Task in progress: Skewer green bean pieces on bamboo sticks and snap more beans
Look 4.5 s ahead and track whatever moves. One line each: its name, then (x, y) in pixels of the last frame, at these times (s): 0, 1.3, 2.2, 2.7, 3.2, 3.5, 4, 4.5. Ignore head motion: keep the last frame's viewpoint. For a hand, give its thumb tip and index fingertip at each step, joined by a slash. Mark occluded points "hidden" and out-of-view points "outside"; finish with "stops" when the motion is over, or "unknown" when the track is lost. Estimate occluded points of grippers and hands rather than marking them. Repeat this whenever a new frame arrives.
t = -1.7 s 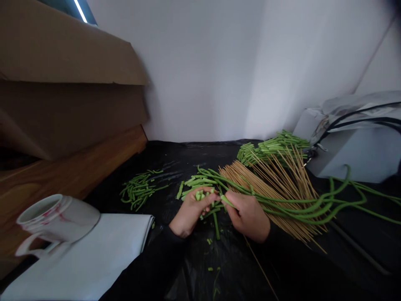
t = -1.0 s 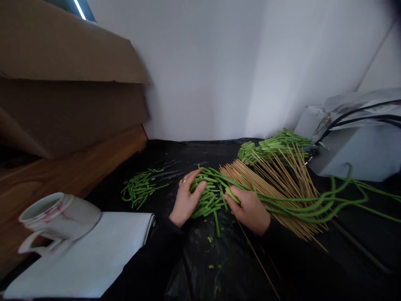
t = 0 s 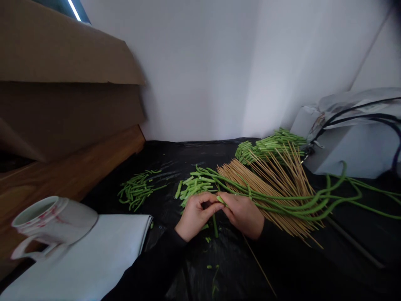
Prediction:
long green bean: (233, 201) (241, 172) (230, 177) (236, 187) (240, 188) (238, 188) (238, 186) (241, 184)
left hand: (225, 205)/(221, 209) (218, 198)/(224, 214) (225, 217)/(219, 224) (205, 186)/(207, 191) (193, 181)/(195, 185) (212, 193)/(212, 199) (216, 206)/(216, 210) (220, 213)/(217, 219)
right hand: (221, 203)/(216, 202) (228, 194)/(219, 189) (222, 193)/(227, 196) (226, 188)/(229, 191) (232, 187)/(238, 191) (229, 188)/(233, 191) (228, 195)/(229, 196) (229, 195)/(227, 195)

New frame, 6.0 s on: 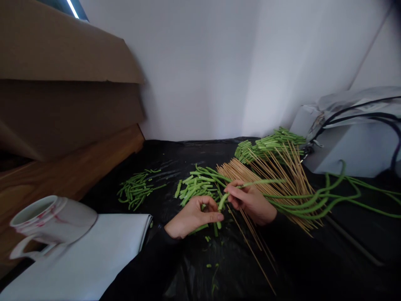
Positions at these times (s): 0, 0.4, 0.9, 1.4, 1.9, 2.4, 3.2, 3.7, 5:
long green bean: (242, 186) (239, 189) (234, 186) (233, 187) (241, 186) (217, 188) (204, 181) stops
left hand: (227, 217)/(218, 215) (227, 214)/(217, 214) (220, 201)/(217, 208) (210, 188)/(210, 197) (188, 182)/(190, 185) (221, 201)/(216, 210) (213, 191)/(212, 198) (213, 192)/(213, 198) (210, 190)/(209, 201)
right hand: (226, 189)/(225, 193) (218, 196)/(223, 200) (228, 185)/(230, 187) (227, 185)/(231, 192) (231, 185)/(240, 192) (222, 194)/(222, 199) (211, 213)/(216, 217) (212, 213)/(215, 213) (238, 188)/(238, 193)

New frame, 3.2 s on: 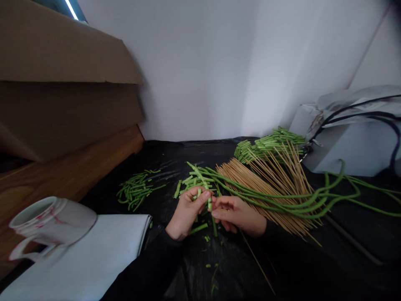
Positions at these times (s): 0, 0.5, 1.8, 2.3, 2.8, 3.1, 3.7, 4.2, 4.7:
long green bean: (204, 181) (204, 181) (206, 180) (224, 193) (226, 193) (221, 191) (225, 204) (210, 193) (210, 194)
left hand: (212, 191)/(212, 198) (212, 192)/(212, 198) (209, 190)/(208, 201) (225, 216)/(222, 213) (221, 202)/(217, 209) (209, 188)/(208, 195) (204, 186)/(207, 194) (213, 193)/(209, 200) (214, 194)/(213, 203)
right hand: (210, 213)/(215, 217) (211, 213)/(215, 213) (238, 188)/(238, 193) (224, 190)/(225, 197) (227, 188)/(229, 190) (226, 188)/(227, 192) (224, 200)/(229, 202) (214, 209)/(217, 211) (220, 209)/(219, 214)

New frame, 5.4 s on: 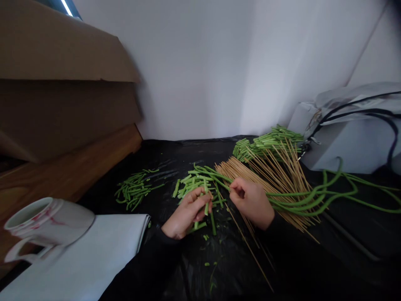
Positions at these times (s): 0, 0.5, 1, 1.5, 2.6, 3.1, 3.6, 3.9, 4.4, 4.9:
long green bean: (206, 196) (214, 199) (216, 192) (215, 195) (213, 202) (213, 204) (195, 191) (189, 187) (186, 184) hidden
short green bean segment: (219, 195) (219, 195) (219, 195) (219, 195) (219, 195) (219, 195) (219, 195) (219, 195) (219, 196) (226, 186)
left hand: (213, 194)/(212, 200) (218, 200)/(221, 211) (210, 191)/(211, 202) (199, 182)/(201, 189) (222, 205)/(221, 206) (222, 207)/(222, 210) (208, 189)/(206, 189) (189, 177)/(192, 186) (194, 182)/(194, 176) (202, 188)/(205, 187)
right hand: (233, 192)/(232, 194) (221, 195)/(220, 195) (223, 191)/(227, 196) (221, 194)/(226, 199) (217, 198)/(216, 197) (217, 199)/(217, 197) (221, 195)/(226, 199) (235, 180)/(237, 185) (221, 199)/(221, 193) (230, 185)/(229, 179)

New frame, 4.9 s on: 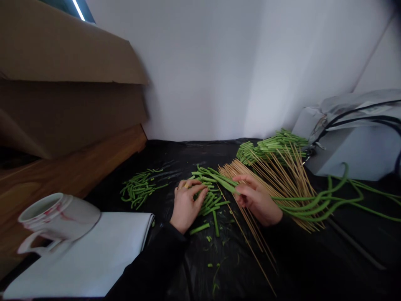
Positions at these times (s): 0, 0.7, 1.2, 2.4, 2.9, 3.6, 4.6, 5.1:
short green bean segment: (231, 188) (218, 199) (224, 203) (218, 198) (209, 198) (194, 182) hidden hidden
left hand: (206, 190)/(208, 188) (221, 204)/(218, 213) (226, 212)/(222, 214) (218, 196)/(214, 201) (209, 186)/(208, 193) (200, 182)/(201, 183) (202, 188)/(205, 186) (200, 183)/(201, 177)
right hand: (234, 187)/(233, 181) (224, 196)/(221, 197) (225, 198)/(227, 198) (223, 202)/(224, 209) (226, 196)/(223, 204) (240, 185)/(241, 188) (255, 189)/(252, 191) (241, 185)/(239, 186)

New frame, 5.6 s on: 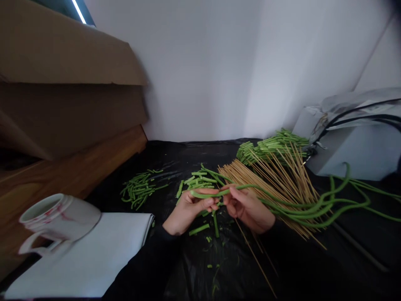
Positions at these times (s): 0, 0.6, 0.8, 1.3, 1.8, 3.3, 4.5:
long curved green bean: (279, 203) (286, 191) (286, 191) (286, 195) (284, 194) (283, 196) (281, 194)
left hand: (216, 201)/(218, 193) (222, 210)/(224, 210) (225, 213)/(222, 218) (204, 186)/(208, 191) (206, 188)/(211, 196) (201, 183)/(203, 189) (221, 209)/(222, 219)
right hand: (229, 187)/(220, 195) (230, 189)/(231, 195) (230, 189)/(230, 192) (234, 186)/(236, 191) (232, 189)/(236, 195) (226, 194)/(229, 199) (226, 197)/(230, 203)

